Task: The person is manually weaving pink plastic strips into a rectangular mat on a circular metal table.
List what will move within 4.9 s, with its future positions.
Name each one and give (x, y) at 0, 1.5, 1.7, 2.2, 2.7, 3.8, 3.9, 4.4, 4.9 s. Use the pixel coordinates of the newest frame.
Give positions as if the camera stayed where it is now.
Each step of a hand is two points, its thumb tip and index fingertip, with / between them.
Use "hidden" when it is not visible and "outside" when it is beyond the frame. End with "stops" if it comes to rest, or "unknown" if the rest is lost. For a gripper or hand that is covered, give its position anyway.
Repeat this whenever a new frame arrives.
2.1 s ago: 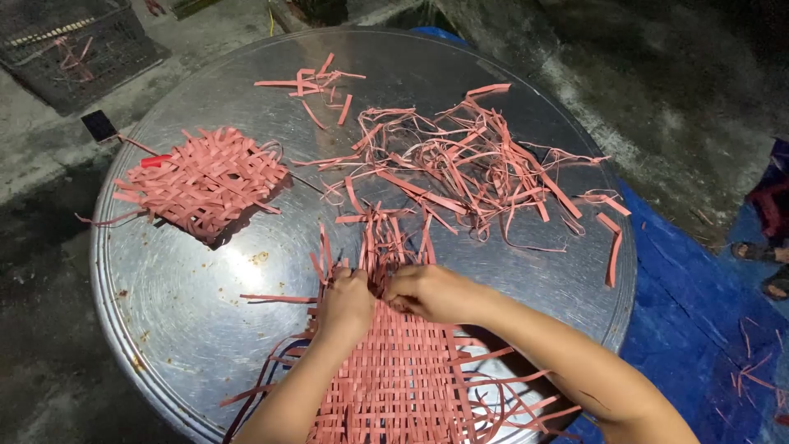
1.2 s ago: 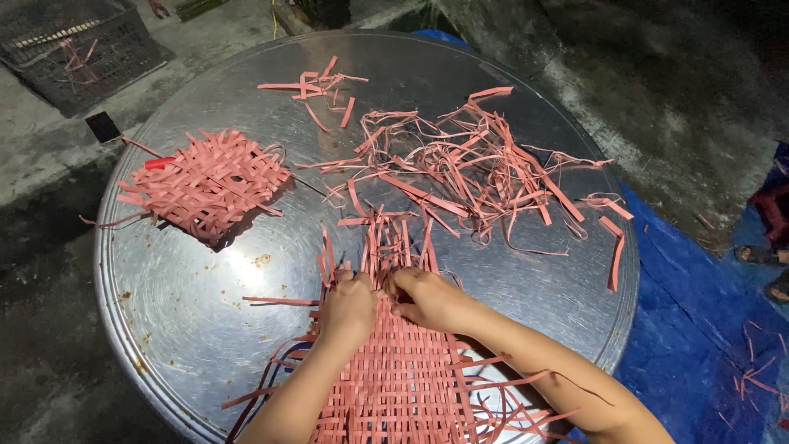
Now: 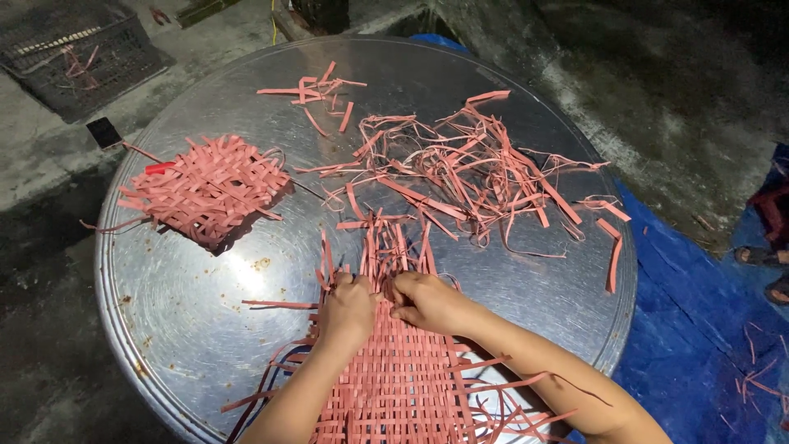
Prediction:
left hand: (384, 295)/(366, 299) (350, 316)/(370, 293) (386, 320)/(406, 306) (370, 292)/(371, 293) (372, 273)/(367, 262) (367, 272)/(363, 252) (366, 267)/(361, 255) (373, 282)/(370, 258) (370, 277)/(361, 254)
right hand: (395, 318)/(404, 306) (384, 302)/(383, 297) (401, 304)/(387, 301) (383, 296)/(387, 297) (389, 300)/(389, 300) (388, 300)/(389, 298) (387, 301)/(388, 298) (388, 298)/(391, 301) (385, 294)/(387, 297)

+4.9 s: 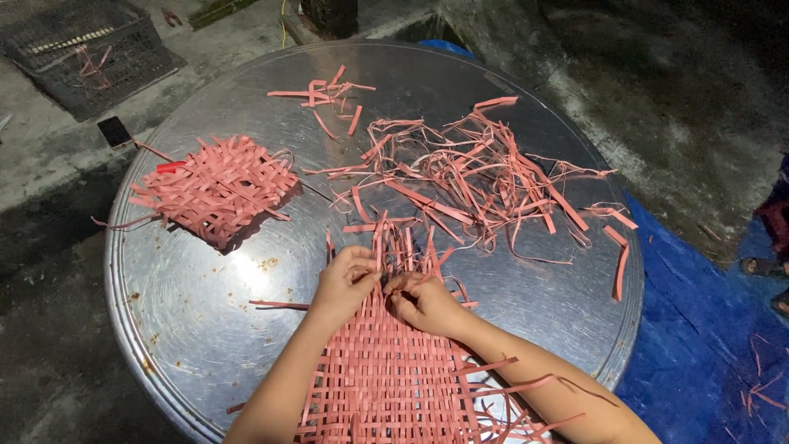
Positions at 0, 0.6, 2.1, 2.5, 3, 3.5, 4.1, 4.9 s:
left hand: (377, 278)/(369, 255) (390, 300)/(403, 282) (373, 300)/(377, 296) (369, 305)/(380, 293) (400, 297)/(401, 309) (382, 289)/(388, 285) (377, 290)/(367, 278) (378, 283)/(373, 283)

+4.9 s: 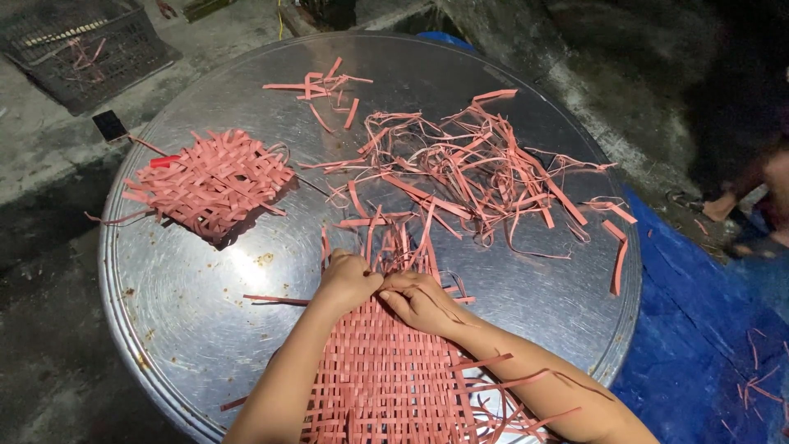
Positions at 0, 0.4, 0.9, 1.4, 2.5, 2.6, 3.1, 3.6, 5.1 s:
left hand: (374, 279)/(369, 279) (367, 298)/(369, 291) (361, 297)/(371, 289) (357, 302)/(367, 297) (373, 306)/(384, 301) (370, 316)/(383, 322) (380, 295)/(390, 287) (361, 286)/(360, 279) (367, 313)/(372, 308)
right hand: (383, 292)/(381, 294) (382, 291)/(376, 292) (385, 293)/(377, 293) (390, 291)/(376, 285) (378, 301)/(375, 299) (372, 298)/(374, 304) (364, 299)/(370, 303) (371, 298)/(373, 300) (371, 297)/(365, 292)

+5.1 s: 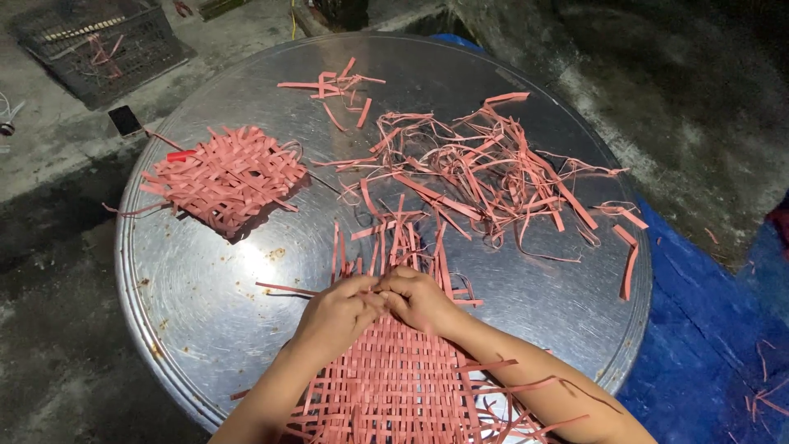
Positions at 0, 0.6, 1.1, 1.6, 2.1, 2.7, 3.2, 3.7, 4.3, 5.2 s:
left hand: (377, 310)/(381, 305) (356, 300)/(362, 300) (352, 299)/(356, 300) (358, 298)/(369, 304) (357, 281)/(367, 281) (369, 271)/(362, 263) (352, 272)/(351, 262) (351, 267)/(348, 255) (345, 282)/(349, 265) (362, 290)/(358, 291)
right hand: (381, 294)/(375, 289) (384, 295)/(386, 293) (370, 309)/(372, 307) (369, 302)/(370, 295) (370, 295)/(373, 295) (373, 298)/(373, 295) (371, 297)/(369, 297) (371, 296)/(374, 297) (372, 296)/(373, 298) (374, 295)/(371, 292)

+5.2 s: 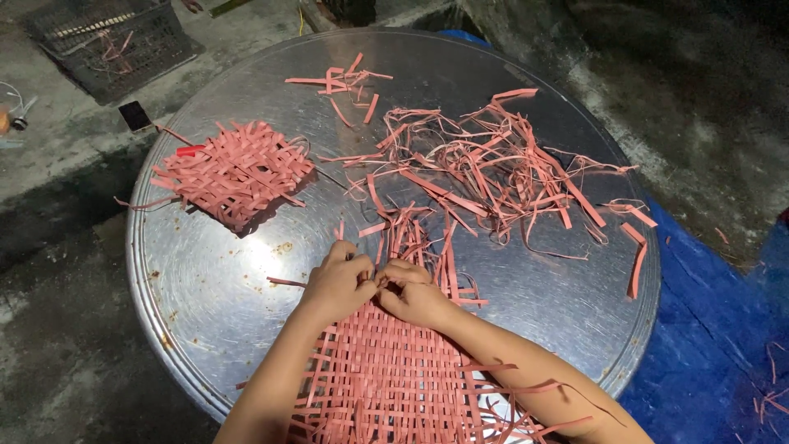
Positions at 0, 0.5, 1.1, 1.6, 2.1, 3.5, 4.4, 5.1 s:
left hand: (369, 285)/(364, 285) (365, 293)/(370, 298) (356, 295)/(356, 294) (350, 293)/(352, 294) (339, 288)/(353, 293) (344, 268)/(347, 245) (364, 269)/(360, 270) (364, 283)/(367, 274)

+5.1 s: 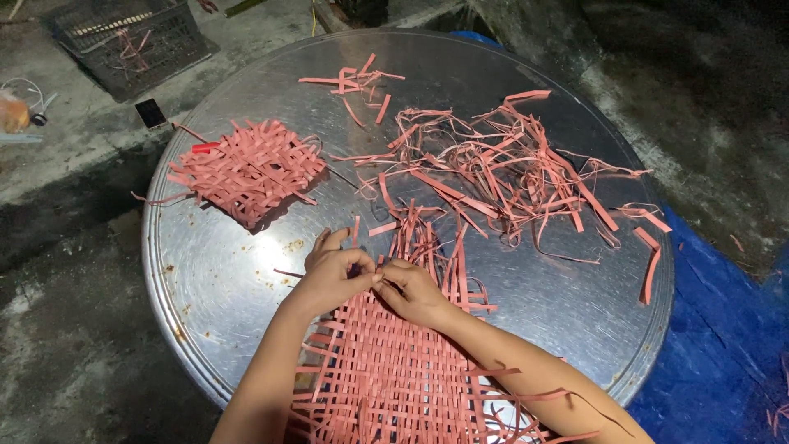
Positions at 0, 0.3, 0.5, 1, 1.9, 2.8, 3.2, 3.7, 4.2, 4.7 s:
left hand: (375, 280)/(378, 271) (367, 294)/(358, 290) (359, 297)/(363, 292) (366, 298)/(366, 294) (358, 287)/(358, 290) (359, 291)/(353, 291) (350, 289)/(348, 292) (353, 288)/(347, 296) (378, 283)/(374, 289) (376, 278)/(379, 277)
right hand: (376, 286)/(377, 287) (375, 285)/(379, 289) (374, 284)/(374, 288) (376, 285)/(377, 291) (379, 288)/(375, 293) (376, 294)/(365, 282) (372, 297)/(356, 284) (374, 302)/(358, 280) (372, 296)/(370, 292) (364, 299)/(356, 290)

